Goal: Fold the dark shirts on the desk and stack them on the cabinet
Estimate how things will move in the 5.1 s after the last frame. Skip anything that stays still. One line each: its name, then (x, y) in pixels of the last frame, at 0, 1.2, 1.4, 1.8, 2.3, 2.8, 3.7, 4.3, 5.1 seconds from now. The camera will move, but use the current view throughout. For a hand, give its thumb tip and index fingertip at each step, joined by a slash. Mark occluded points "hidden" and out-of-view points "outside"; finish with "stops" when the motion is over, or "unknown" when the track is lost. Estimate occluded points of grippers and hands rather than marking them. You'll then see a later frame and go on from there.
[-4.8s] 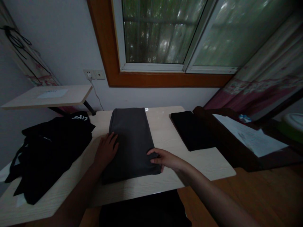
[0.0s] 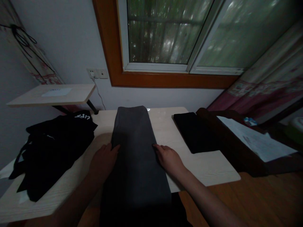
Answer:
left hand: (115, 153)/(119, 146) (119, 130)/(117, 122) (118, 132)/(116, 125) (117, 143)/(118, 137) (124, 137)/(127, 131) (126, 127)/(125, 121) (125, 126)/(124, 120) (121, 125)/(122, 119) unknown
right hand: (159, 152)/(154, 146) (150, 140)/(149, 133) (154, 140)/(150, 133) (157, 152)/(150, 144) (146, 147)/(141, 139) (139, 127)/(139, 121) (135, 120)/(137, 114) (146, 116)/(146, 113) (153, 139)/(149, 138)

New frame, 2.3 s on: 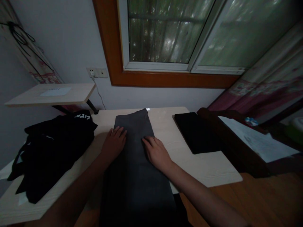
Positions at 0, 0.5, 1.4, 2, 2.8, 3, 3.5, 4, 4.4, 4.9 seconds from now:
left hand: (125, 138)/(127, 132) (126, 127)/(126, 121) (126, 126)/(125, 120) (122, 125)/(122, 119) unknown
right hand: (147, 147)/(142, 139) (139, 128)/(140, 121) (135, 120)/(137, 114) (146, 116)/(147, 113) (154, 140)/(150, 138) (153, 135)/(149, 133) (148, 126)/(144, 123) (149, 119)/(146, 117) (150, 127)/(147, 123) (155, 146)/(152, 146)

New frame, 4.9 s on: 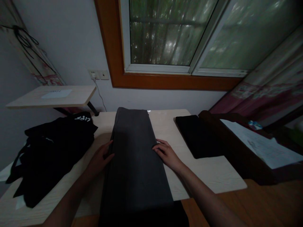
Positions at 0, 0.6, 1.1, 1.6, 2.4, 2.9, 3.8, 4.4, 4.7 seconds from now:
dark grey shirt: (134, 160) (136, 160) (134, 161) (134, 161) (133, 141) (134, 141) (136, 158) stops
left hand: (113, 154)/(112, 141) (115, 146)/(116, 137) (107, 157)/(112, 153) (107, 172)/(118, 167) (112, 144)/(115, 143) (113, 147)/(113, 136) (113, 167)/(119, 165) (118, 141)/(116, 140) (118, 144)/(116, 140)
right hand: (156, 149)/(152, 150) (154, 143)/(152, 143) (161, 155)/(156, 155) (159, 171)/(153, 167) (154, 141)/(152, 141) (154, 145)/(154, 136) (159, 168)/(153, 168) (154, 140)/(155, 139) (154, 142)/(154, 143)

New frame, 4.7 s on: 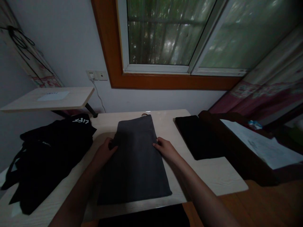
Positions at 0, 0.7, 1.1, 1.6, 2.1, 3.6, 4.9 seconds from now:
dark grey shirt: (135, 161) (137, 172) stops
left hand: (117, 146)/(115, 142) (119, 143)/(116, 139) (115, 144)/(115, 142) (114, 145)/(114, 140) (113, 142)/(115, 140) (115, 145)/(118, 147) (112, 142)/(112, 148)
right hand: (153, 144)/(154, 145) (152, 139)/(155, 141) (154, 139)/(156, 142) (154, 139)/(155, 140) (155, 138)/(154, 136) (155, 139)/(155, 140) (157, 137)/(157, 137)

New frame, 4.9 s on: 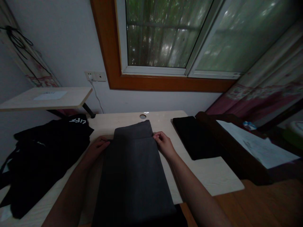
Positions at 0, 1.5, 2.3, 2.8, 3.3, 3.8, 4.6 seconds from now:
dark grey shirt: (134, 172) (134, 173) (134, 170) (133, 164) (133, 159) (133, 157) (133, 137)
left hand: (110, 142)/(109, 148) (111, 146)/(109, 139) (103, 143)/(102, 126) (113, 130)/(110, 122) unknown
right hand: (155, 137)/(155, 137) (153, 141)/(154, 134) (162, 137)/(163, 126) (152, 129)/(152, 121) (150, 124)/(146, 122) (149, 127)/(148, 120) (149, 127)/(150, 121)

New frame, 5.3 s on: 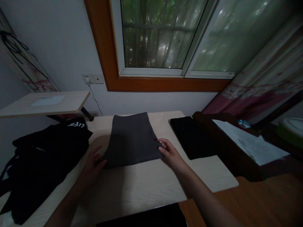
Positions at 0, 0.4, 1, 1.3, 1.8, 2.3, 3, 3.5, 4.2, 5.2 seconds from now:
left hand: (106, 159)/(102, 146) (107, 172)/(109, 160) (130, 143)/(130, 135) (122, 143)/(122, 135) (114, 144)/(115, 136) (107, 141)/(108, 134) (109, 141)/(109, 137) (111, 143)/(110, 137) stops
right hand: (160, 148)/(158, 141) (161, 158)/(158, 153) (134, 141)/(134, 133) (140, 141)/(142, 132) (151, 142)/(151, 134) (157, 138)/(155, 133) (156, 139)/(154, 134) stops

